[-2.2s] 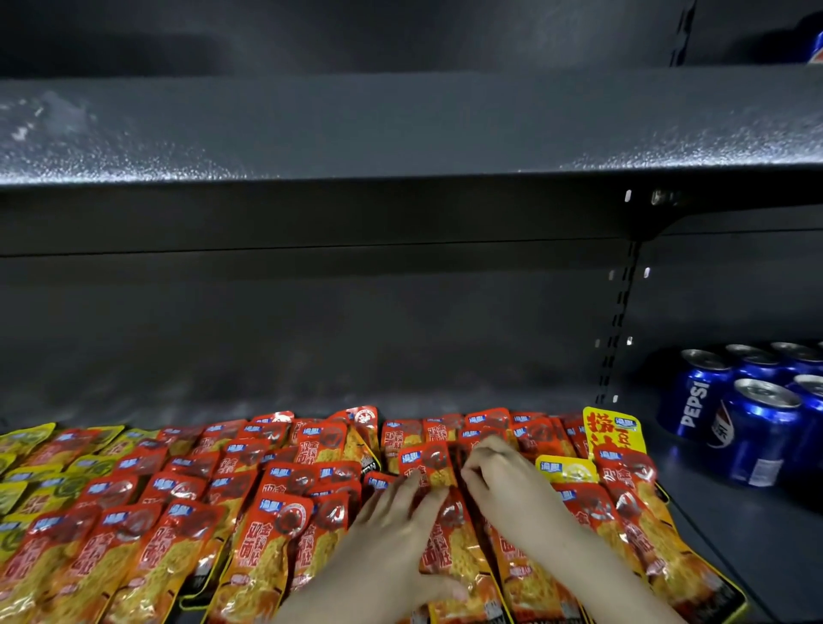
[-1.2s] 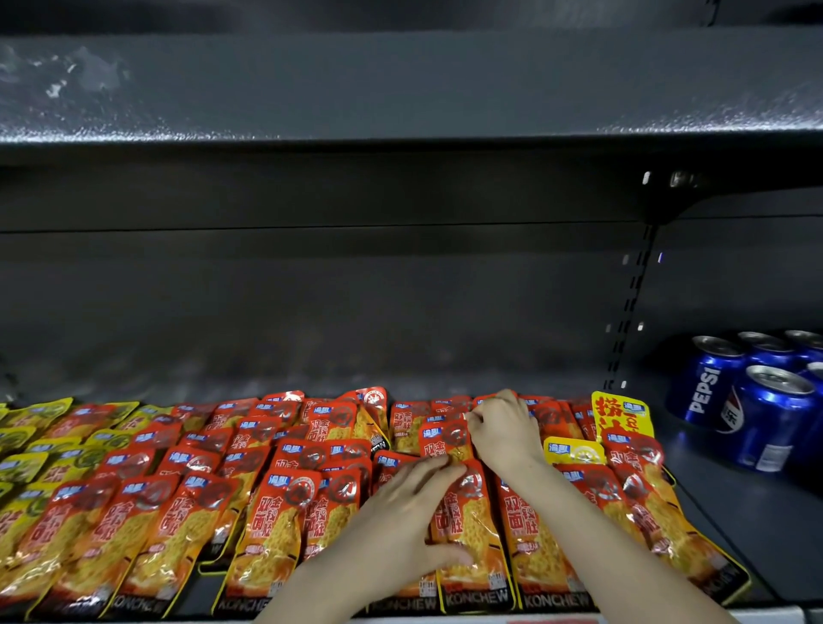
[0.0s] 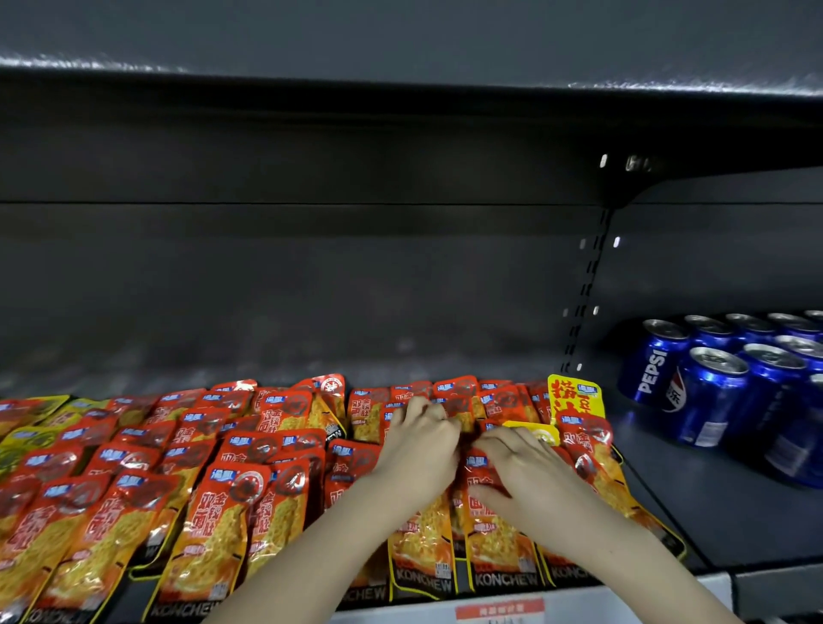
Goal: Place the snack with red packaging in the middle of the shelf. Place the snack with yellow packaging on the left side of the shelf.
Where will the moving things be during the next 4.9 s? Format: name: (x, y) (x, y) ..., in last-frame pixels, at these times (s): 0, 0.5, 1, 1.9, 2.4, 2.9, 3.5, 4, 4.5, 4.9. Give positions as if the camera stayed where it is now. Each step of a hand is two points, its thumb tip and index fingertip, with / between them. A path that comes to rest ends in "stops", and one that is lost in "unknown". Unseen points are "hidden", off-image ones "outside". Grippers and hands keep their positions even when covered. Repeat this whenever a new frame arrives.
yellow Konchew snack packet: (536, 432) (536, 432) (536, 432) (536, 432) (536, 432) (546, 436) (488, 395) (475, 401) (397, 415) (179, 429)
left hand: (447, 437)/(453, 421) (459, 409)/(455, 403) (411, 403)/(418, 380) (447, 470)/(432, 412) (528, 454)/(511, 411) (523, 437)/(518, 389) (436, 354)/(456, 341) (428, 354)/(447, 343) (358, 376)/(353, 359) (213, 428)/(194, 407)
right hand: (462, 477)/(461, 427) (471, 478)/(468, 420) (454, 501)/(449, 461) (469, 489)/(462, 446) (566, 449)/(556, 417) (542, 514)/(554, 433) (540, 520)/(551, 432) (521, 490)/(529, 450) (414, 417)/(415, 433) (227, 428)/(220, 437)

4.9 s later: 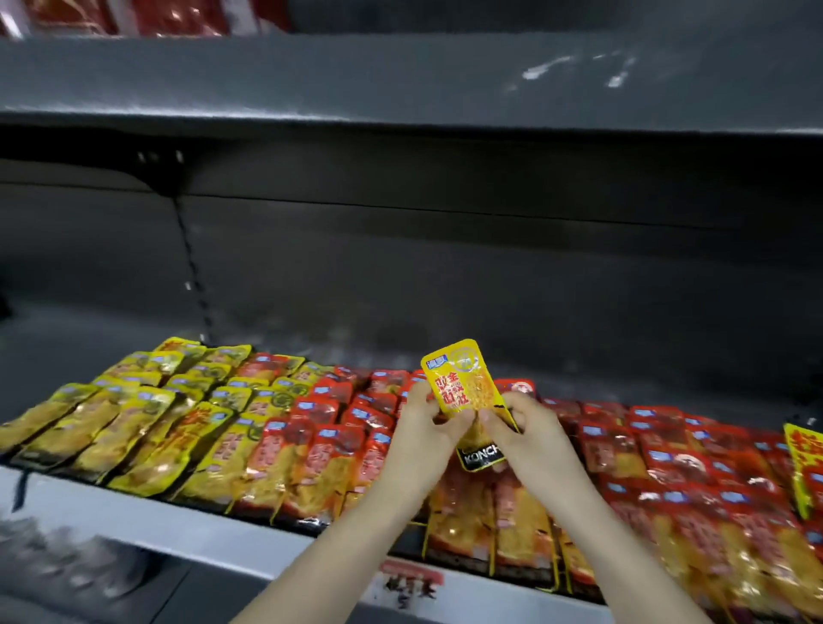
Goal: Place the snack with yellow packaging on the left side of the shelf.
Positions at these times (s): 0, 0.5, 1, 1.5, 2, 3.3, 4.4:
yellow Konchew snack packet: (468, 404) (338, 403) (312, 403) (251, 354) (245, 334) (237, 334) (255, 340)
left hand: (471, 409)/(465, 388) (335, 407)/(334, 387) (309, 403)/(309, 388) (247, 354)/(249, 342) (239, 335)/(246, 325) (231, 334)/(231, 324) (239, 354)/(248, 313)
right hand: (479, 411)/(476, 418) (345, 398)/(343, 411) (316, 397)/(321, 417) (257, 351)/(256, 367) (248, 334)/(248, 344) (251, 370)/(286, 348) (295, 341)/(286, 339)

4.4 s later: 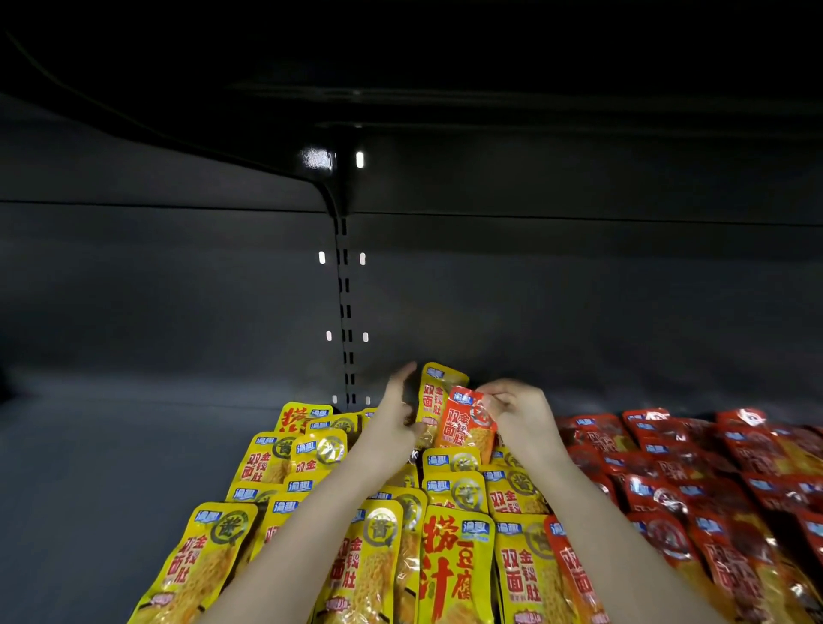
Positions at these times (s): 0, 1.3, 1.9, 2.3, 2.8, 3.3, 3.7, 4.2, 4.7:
yellow Konchew snack packet: (436, 399) (441, 408) (436, 426) (440, 429) stops
left hand: (424, 422)/(419, 364) (428, 418)/(440, 397) (421, 418)/(425, 380) (413, 423)/(433, 395) (410, 432)/(432, 402) (405, 427)/(430, 396) (407, 428)/(431, 404) (417, 426)/(438, 401) (417, 424)/(438, 399)
right hand: (487, 395)/(474, 393) (476, 404)/(468, 388) (466, 413)/(463, 408) (471, 412)/(463, 417) (467, 412)/(463, 418) (464, 412)/(468, 408) (476, 401)/(483, 431) (475, 415)/(469, 432) (473, 413)/(464, 407)

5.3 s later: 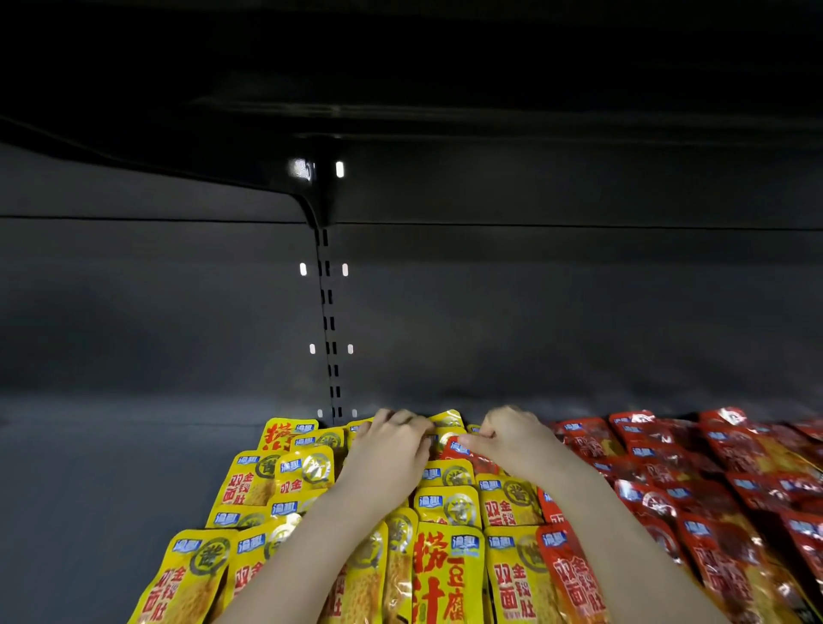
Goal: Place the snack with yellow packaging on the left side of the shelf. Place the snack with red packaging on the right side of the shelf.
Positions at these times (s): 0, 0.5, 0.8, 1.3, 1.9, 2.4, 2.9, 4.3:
yellow Konchew snack packet: (442, 439) hidden hidden hidden (445, 471) (445, 471) hidden hidden
red Konchew snack packet: (463, 452) (466, 437) (458, 413) (474, 399) (670, 428) outside outside outside
left hand: (429, 428)/(436, 414) (457, 434)/(441, 399) (449, 399)/(443, 402) (461, 374)/(460, 374) (671, 410)/(669, 409) outside outside outside
right hand: (455, 431)/(490, 455) (465, 404)/(469, 415) (466, 364)/(466, 368) (492, 395)/(489, 399) (695, 424)/(689, 432) outside outside outside

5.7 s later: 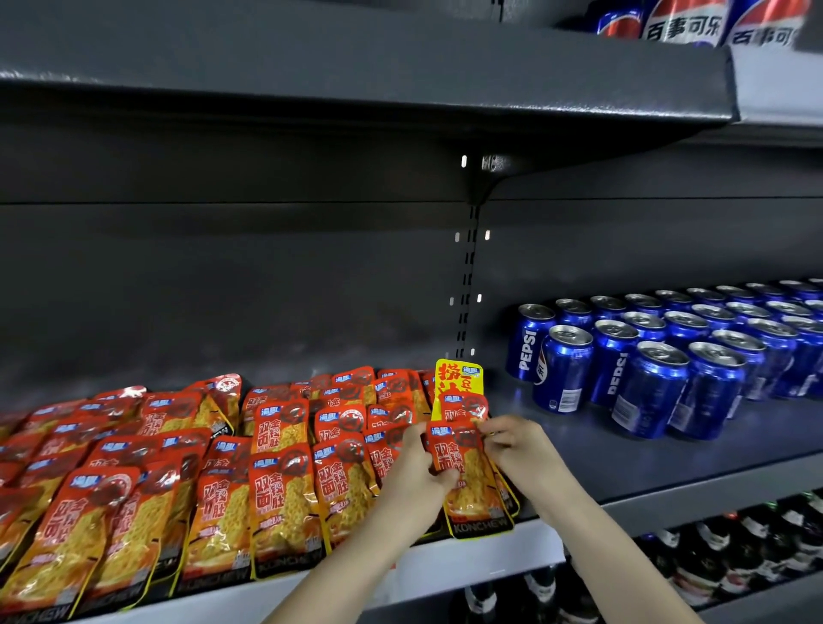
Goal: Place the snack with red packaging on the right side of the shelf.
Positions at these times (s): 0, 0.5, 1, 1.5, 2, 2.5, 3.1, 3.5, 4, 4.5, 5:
red Konchew snack packet: (465, 476) (467, 472) (470, 471) (471, 474) (477, 472) (462, 477) (462, 477) (462, 477) (458, 472) (456, 458) (457, 470)
yellow tofu snack packet with large red characters: (459, 380) (459, 380) (459, 380) (459, 380) (459, 380) (457, 377) (434, 335) (391, 324) (386, 339) (384, 346) (389, 364)
left hand: (458, 466)/(436, 418) (463, 466)/(454, 417) (471, 468)/(462, 422) (468, 464)/(460, 426) (465, 446)/(455, 404) (442, 376)/(433, 396) (410, 336)/(411, 341) (366, 327)/(365, 332) (361, 341)/(360, 348) (361, 348)/(360, 355) (366, 362)/(366, 369)
right hand: (492, 438)/(476, 435) (494, 429)/(481, 427) (472, 402)/(487, 433) (478, 405)/(479, 425) (491, 384)/(491, 406) (485, 384)/(480, 402) (471, 347)/(470, 340) (467, 394)/(479, 408) (441, 407)/(449, 414) (456, 392)/(459, 390) (459, 397)/(474, 390)

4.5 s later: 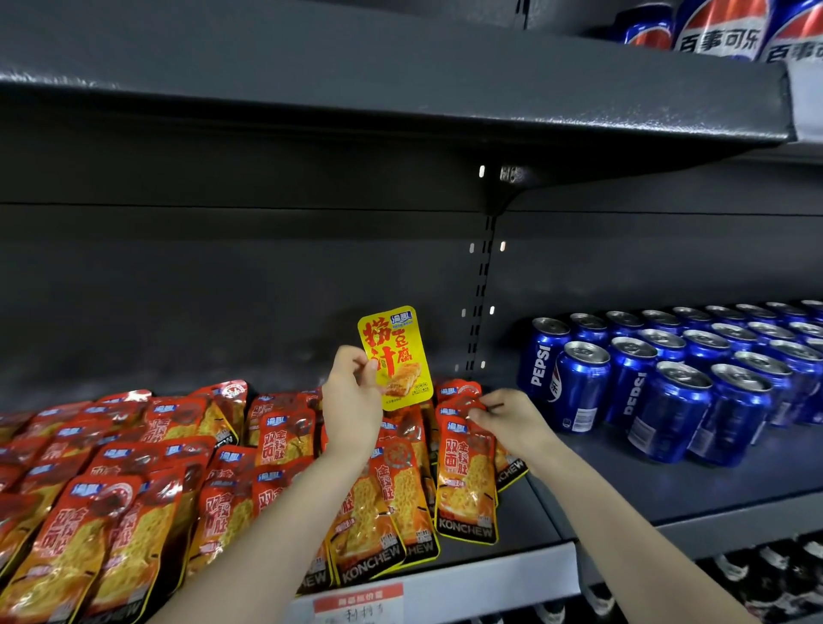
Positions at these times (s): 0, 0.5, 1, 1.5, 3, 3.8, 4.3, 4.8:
red Konchew snack packet: (465, 476) (466, 488) (465, 488) (468, 495) (493, 486) (495, 481) stops
yellow tofu snack packet with large red characters: (395, 358) (399, 377) (376, 424) stops
left hand: (371, 359)/(370, 366) (376, 373)/(375, 381) (352, 407)/(345, 400) (459, 532)/(453, 434) (481, 458)/(466, 412) (480, 442)/(469, 403) stops
right hand: (467, 408)/(470, 405) (470, 413)/(485, 405) (467, 432)/(488, 414) (472, 443)/(490, 442) (491, 437)/(493, 445) (490, 424)/(493, 423) (487, 420)/(490, 418) (481, 422)/(484, 419)

